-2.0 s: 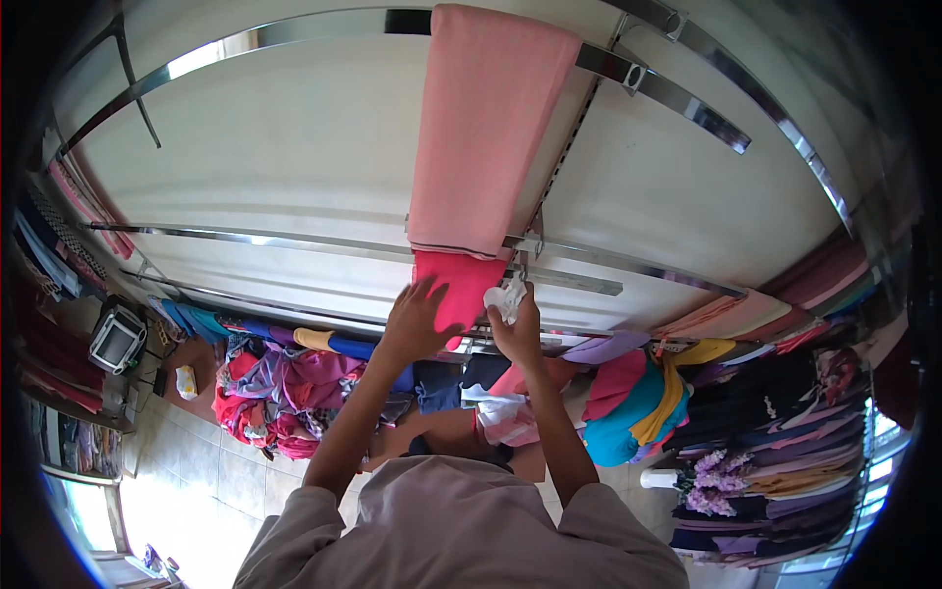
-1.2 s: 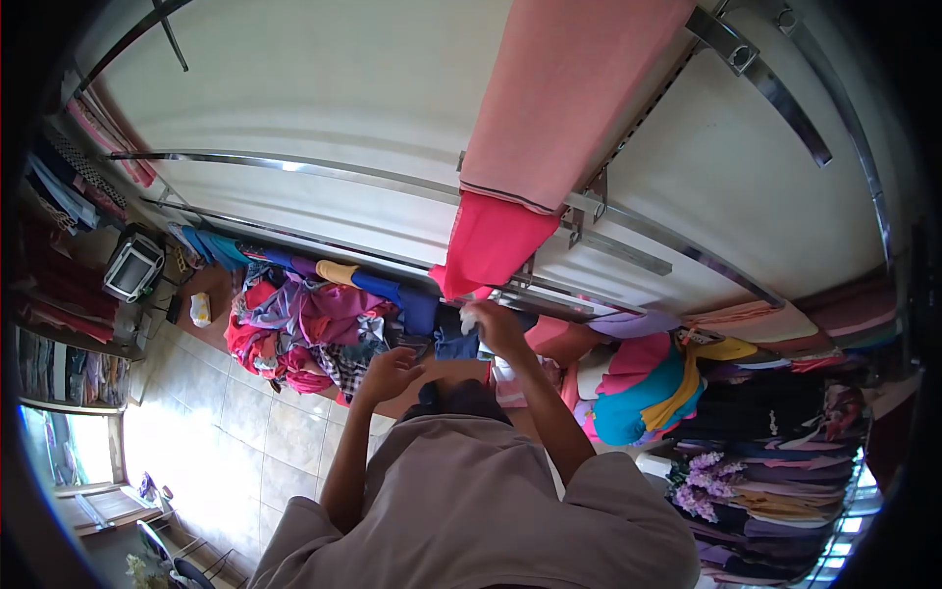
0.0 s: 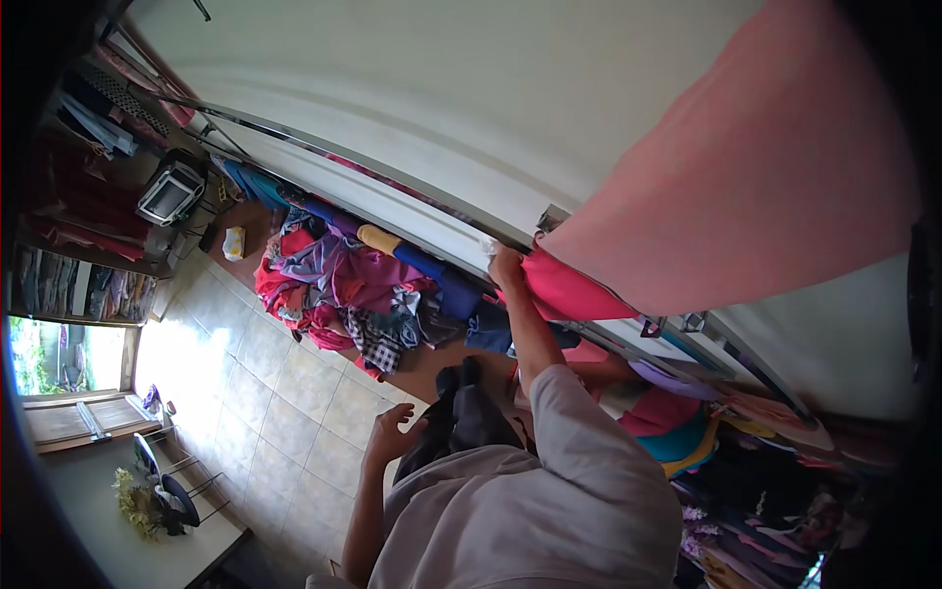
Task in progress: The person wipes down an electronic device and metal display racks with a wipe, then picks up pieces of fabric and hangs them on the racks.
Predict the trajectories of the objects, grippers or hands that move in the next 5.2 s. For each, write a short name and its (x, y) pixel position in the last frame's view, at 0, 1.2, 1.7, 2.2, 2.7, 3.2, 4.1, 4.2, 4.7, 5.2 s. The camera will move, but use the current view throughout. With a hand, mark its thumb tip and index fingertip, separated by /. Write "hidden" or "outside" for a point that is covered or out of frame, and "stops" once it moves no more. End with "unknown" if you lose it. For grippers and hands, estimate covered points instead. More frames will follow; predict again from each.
white wipe: (490, 249) (392, 173) (473, 195) (349, 143) (336, 171) (276, 137) (382, 165) (374, 162) (248, 127) (195, 119)
left hand: (425, 424)/(412, 407) (403, 379)/(404, 359) (362, 349)/(366, 334) (318, 324)/(327, 320) (273, 326)/(282, 323) (262, 330)/(272, 329) (268, 335)/(275, 335) (267, 335)/(275, 336) (230, 307)/(240, 310) (165, 282)/(171, 287)
right hand: (494, 255)/(492, 250) (385, 168)/(413, 183) (475, 182)/(496, 220) (342, 140)/(366, 157) (327, 121)/(351, 142) (260, 115)/(289, 126) (355, 192)/(394, 165) (349, 189)/(384, 161) (234, 135)/(254, 115) (187, 99)/(199, 94)

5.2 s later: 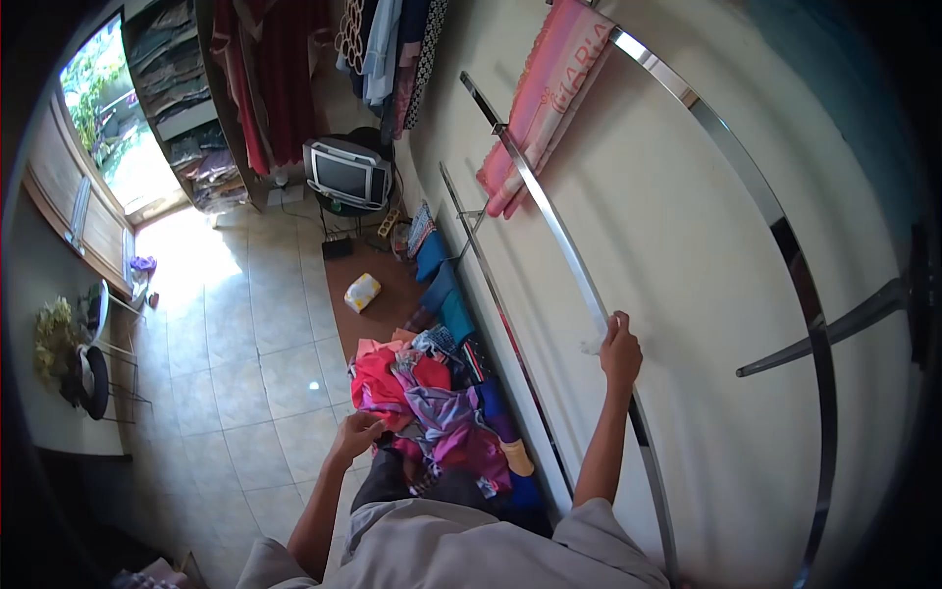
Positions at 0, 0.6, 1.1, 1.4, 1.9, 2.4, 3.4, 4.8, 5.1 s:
white wipe: (593, 345) (582, 301) (537, 182) (503, 135) (459, 85) (486, 102) outside (604, 10) (633, 26)
left hand: (382, 421)/(381, 425) (365, 378)/(367, 383) (366, 253)/(366, 257) (431, 152)/(436, 145) (459, 89)/(454, 84) (481, 107)/(483, 102) outside (581, 12)/(590, 34) (613, 4)/outside
right hand: (611, 319)/(615, 320) (593, 268)/(596, 290) (558, 162)/(557, 177) (505, 127)/(515, 138) (445, 118)/(464, 108) (459, 166)/(466, 166) (447, 153)/(456, 156) (583, 29)/(594, 13) (631, 24)/(642, 15)

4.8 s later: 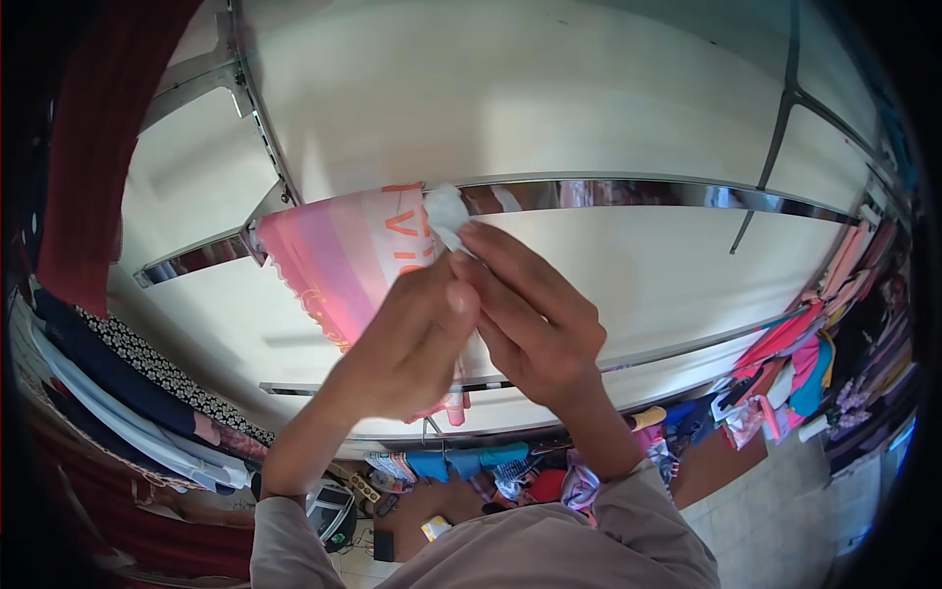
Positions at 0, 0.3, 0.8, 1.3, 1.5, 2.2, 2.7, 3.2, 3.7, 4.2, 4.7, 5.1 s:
white wipe: (446, 215) (482, 177) (484, 191) (654, 180) (690, 184) (700, 194) (658, 193) (694, 179) (777, 195) (669, 191) (782, 205) (785, 190)
left hand: (477, 297)/(476, 282) (448, 185)/(381, 107) (463, 219)/(434, 148) (439, 226)/(410, 186) (444, 221)/(403, 197) (416, 205)/(398, 189) (427, 205)/(398, 191) (411, 198)/(396, 188) (401, 206)/(388, 189) (397, 206)/(388, 190) (395, 201)/(386, 192) (389, 197)/(380, 195)
right hand: (468, 295)/(466, 254) (467, 174)/(471, 139) (464, 209)/(479, 161) (643, 178)/(637, 167) (690, 171)/(685, 163) (678, 204)/(678, 192) (642, 210)/(637, 204) (679, 173)/(670, 163) (785, 196)/(781, 186) (680, 202)/(680, 194) (792, 199)/(790, 192) (793, 186)/(790, 184)

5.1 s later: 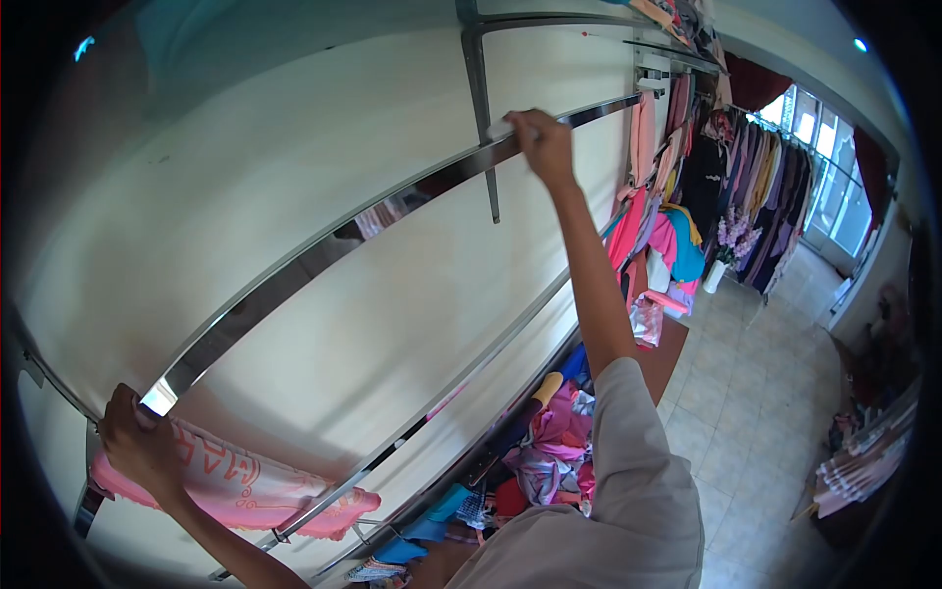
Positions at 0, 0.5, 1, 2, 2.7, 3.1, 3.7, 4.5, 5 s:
white wipe: (503, 130) (514, 143) (400, 247) (342, 520) (408, 541) hidden hidden (466, 543) outside
left hand: (141, 402)/(132, 407) (139, 403)/(131, 405) (143, 401)/(131, 398) (169, 434)/(125, 419) outside outside outside (479, 583)/(482, 583) outside
right hand: (509, 119)/(507, 119) (518, 133)/(515, 126) (429, 229)/(420, 193) (326, 497)/(324, 492) (399, 501)/(386, 504) outside (468, 576)/(475, 573) (470, 544)/(466, 541) outside

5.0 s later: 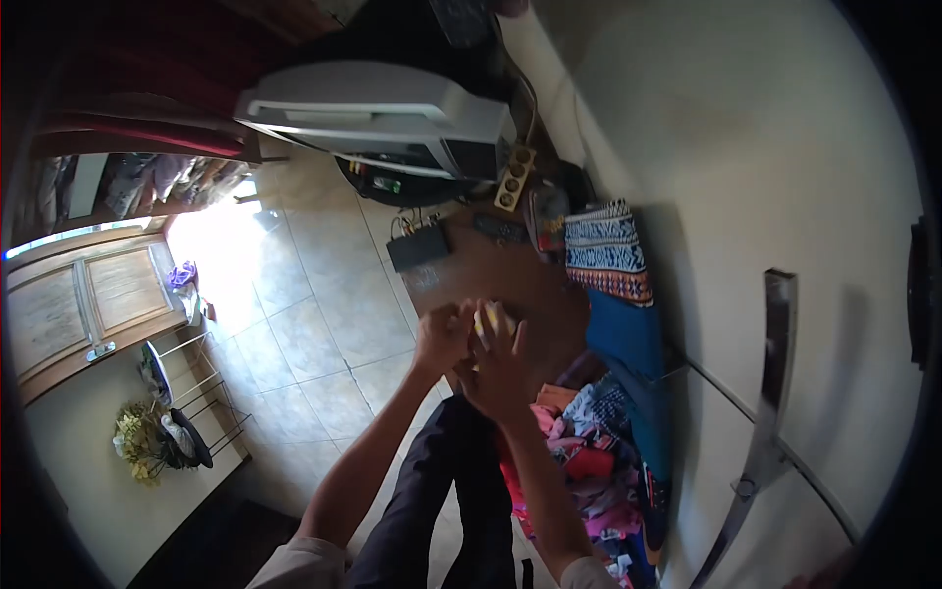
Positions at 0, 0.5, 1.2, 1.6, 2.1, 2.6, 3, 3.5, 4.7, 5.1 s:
white wipe: (480, 321) (352, 47) hidden hidden (355, 78) stops
pink scarf with black and orange stripes: (546, 421) (546, 421) (545, 424) (567, 463) outside hidden hidden hidden hidden hidden
left hand: (467, 301)/(466, 326) (402, 104)/(392, 62) (470, 392)/(460, 373) (507, 493)/(504, 480) outside unknown
right hand: (459, 355)/(473, 317) (537, 389)/(554, 373) (561, 451)/(573, 437) (556, 498)/(560, 494) outside unknown

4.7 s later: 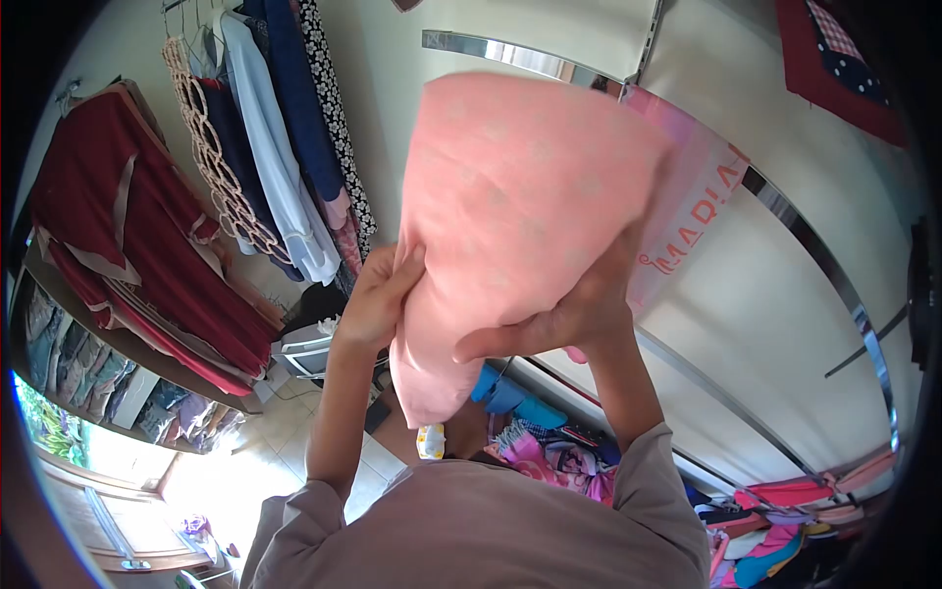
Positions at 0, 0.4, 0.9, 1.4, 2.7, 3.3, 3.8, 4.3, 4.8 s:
pink scarf with black and orange stripes: (508, 221) (436, 292) (446, 338) (424, 286) (525, 99) (527, 144) (510, 159) (518, 162) (519, 150)
left hand: (419, 247)/(449, 255) (501, 240)/(527, 270) (450, 251)/(467, 270) (382, 202)/(398, 199) (517, 18)/(500, 20) (512, 154)/(506, 130) (495, 131)/(497, 112) (500, 157)/(507, 152) (513, 193)/(506, 182)
right hand: (457, 341)/(514, 192) (340, 247)/(364, 150) (549, 249)/(472, 239) (460, 315)/(459, 315) outside/(563, 4) (564, 8)/(575, 11) (540, 168)/(588, 144) (526, 207)/(525, 206) (541, 205)/(542, 203)

